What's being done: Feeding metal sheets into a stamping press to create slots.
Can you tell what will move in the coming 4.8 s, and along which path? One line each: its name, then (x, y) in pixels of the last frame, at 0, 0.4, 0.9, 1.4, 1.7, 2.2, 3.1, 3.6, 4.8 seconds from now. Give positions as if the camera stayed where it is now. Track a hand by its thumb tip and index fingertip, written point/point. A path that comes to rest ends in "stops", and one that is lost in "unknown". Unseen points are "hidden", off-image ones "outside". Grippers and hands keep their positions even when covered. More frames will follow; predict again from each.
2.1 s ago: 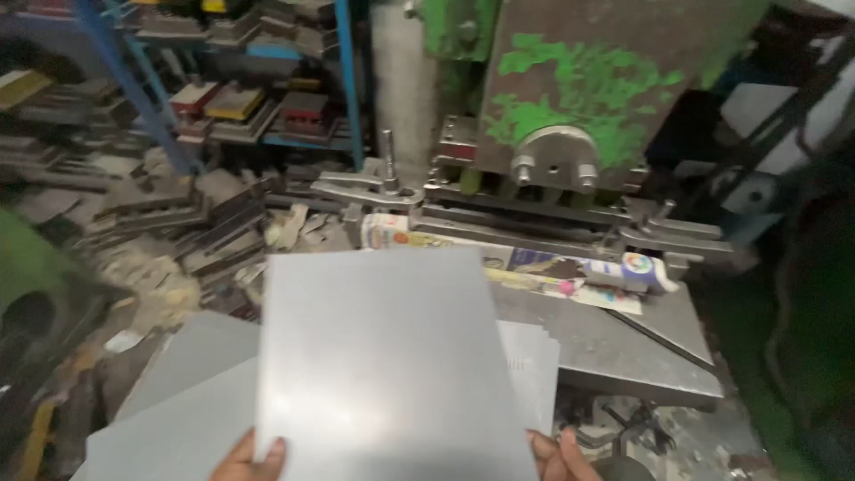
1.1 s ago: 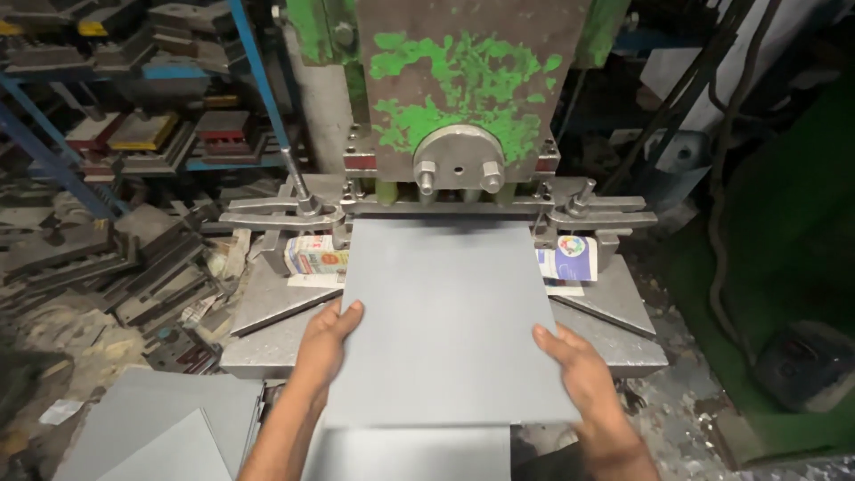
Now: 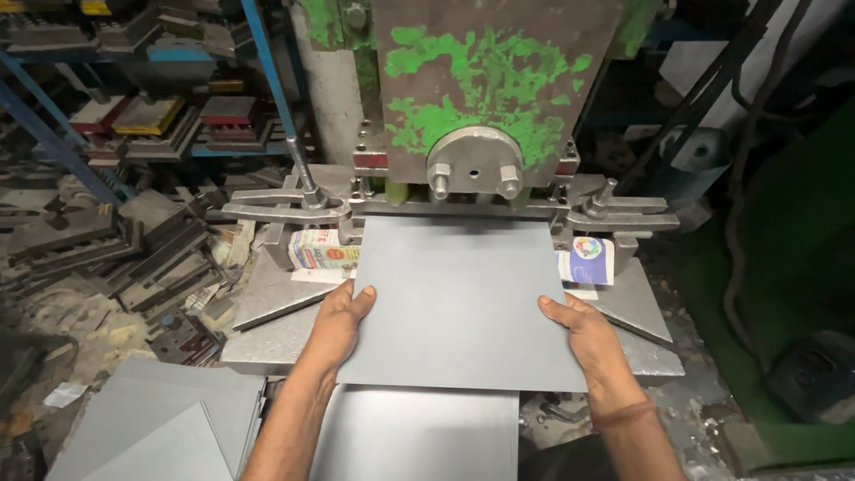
grey metal sheet: (460, 301) (460, 301) (392, 374) (402, 409) (465, 340) (459, 307) (460, 313) outside outside
grey metal sheet: (167, 452) (167, 452) (167, 452) (167, 452) (167, 452) (167, 452) (167, 452) outside (476, 330)
left hand: (373, 287)/(381, 282) (373, 289)/(382, 283) (291, 386)/(297, 366) (264, 352)/(259, 304) (364, 387)/(377, 371) (367, 309)/(378, 308) (105, 476)/(56, 463) outside (381, 360)/(381, 329)
right hand: (540, 304)/(538, 300) (539, 302)/(538, 295) (538, 395)/(544, 376) (510, 395)/(501, 393) (570, 346)/(549, 344) (545, 291)/(541, 291) (557, 309)/(542, 290) (565, 453)/(580, 420) (585, 367)/(563, 351)

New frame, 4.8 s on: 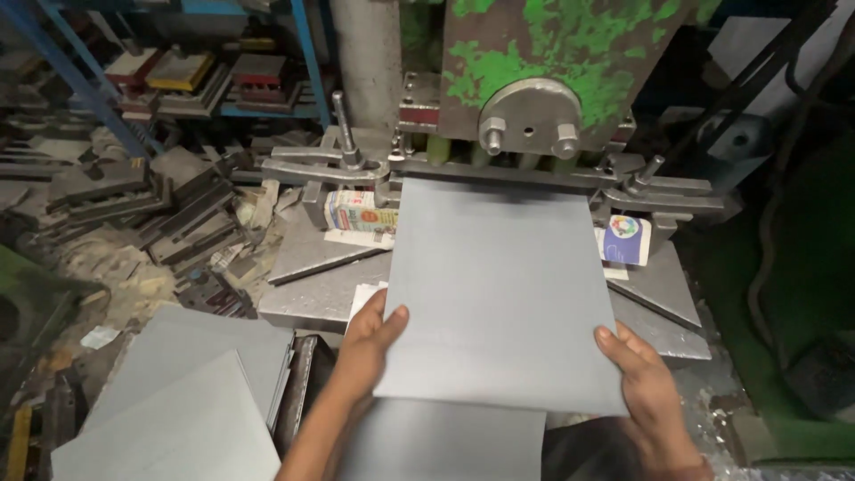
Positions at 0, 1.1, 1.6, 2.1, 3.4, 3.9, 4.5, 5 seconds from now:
grey metal sheet: (498, 294) (492, 270) (380, 414) (497, 291) (499, 268) (474, 327) (444, 397) (444, 397)
grey metal sheet: (180, 428) (180, 428) (180, 428) (180, 428) (180, 428) outside outside outside
left hand: (404, 315)/(403, 288) (399, 277)/(405, 260) (366, 278)/(392, 286) (401, 319)/(406, 295) (357, 255)/(362, 243) outside outside outside
right hand: (604, 337)/(582, 322) (579, 303)/(570, 296) (467, 373)/(468, 373) (591, 312)/(572, 309) (589, 267)/(593, 260) unknown

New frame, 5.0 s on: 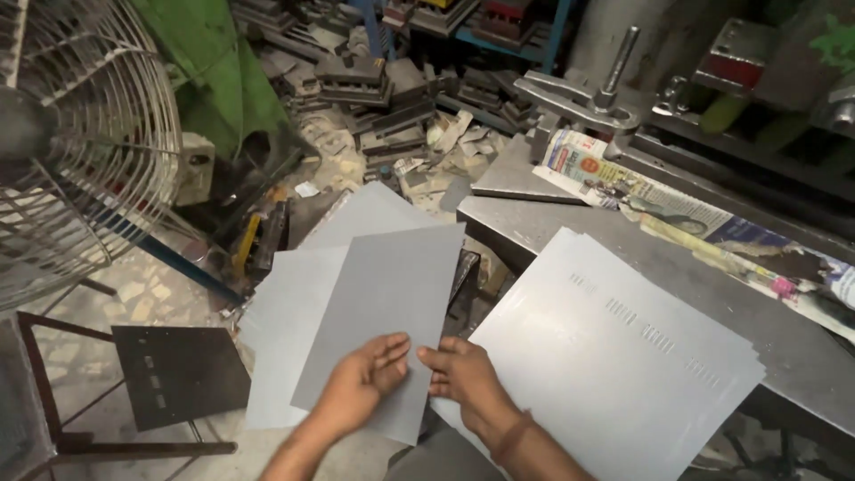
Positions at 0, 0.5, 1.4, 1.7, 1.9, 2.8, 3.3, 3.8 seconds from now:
grey metal sheet: (383, 321) (428, 322) (782, 273) (787, 275) (795, 271) (693, 314) (664, 330) (764, 287)
left hand: (401, 370)/(403, 341) (333, 357)/(327, 321) (671, 215)/(653, 212) (661, 219)/(655, 221) (668, 216)/(663, 217) (581, 265)/(592, 260) (613, 209)/(620, 162) (649, 236)/(649, 253)
right hand: (425, 356)/(427, 356) (515, 371)/(506, 358) (851, 337)/(847, 333) (837, 322)/(830, 318) (844, 319)/(839, 314) (797, 410)/(805, 410) (770, 380)/(756, 372) outside/(844, 341)

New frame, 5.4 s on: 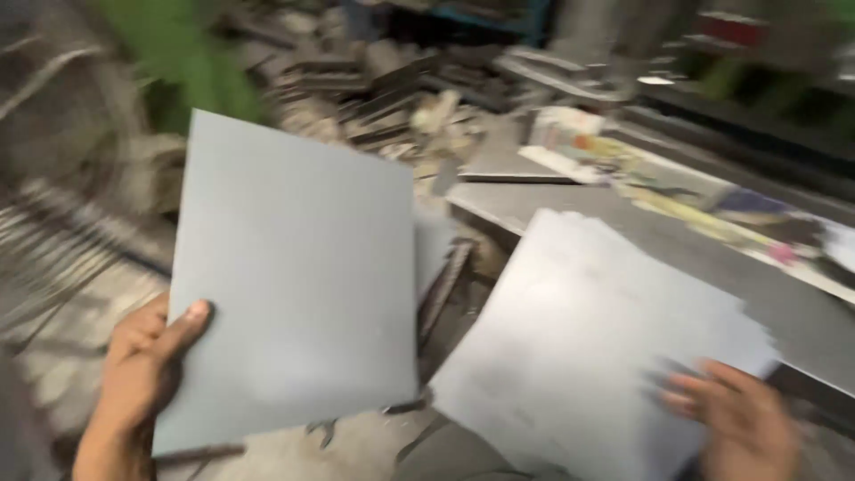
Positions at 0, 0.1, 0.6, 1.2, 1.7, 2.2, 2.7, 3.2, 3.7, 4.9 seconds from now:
grey metal sheet: (294, 281) (378, 256) (761, 223) (748, 206) (684, 236) (697, 262) (739, 214) (749, 206) (745, 212) (639, 344)
stack of slotted metal sheets: (594, 347) (594, 347) (594, 347) (594, 347) (594, 347) (594, 347) (594, 347) (594, 347) (594, 347) (617, 339)
left hand: (212, 312)/(220, 299) (282, 291)/(286, 284) (628, 179)/(632, 187) (619, 153)/(609, 155) (541, 219)/(553, 209) (574, 182)/(576, 113) (612, 183)/(617, 182) (612, 179)/(618, 183) (610, 192)/(611, 187) (526, 304)/(511, 257)
right hand: (737, 388)/(709, 366) (662, 351)/(635, 338) (850, 287)/(827, 282) (835, 232)/(838, 245) (768, 339)/(770, 320) (751, 293)/(725, 296) (826, 245)/(814, 249) (824, 233)/(818, 233) (832, 238)/(827, 249) (710, 371)/(697, 352)

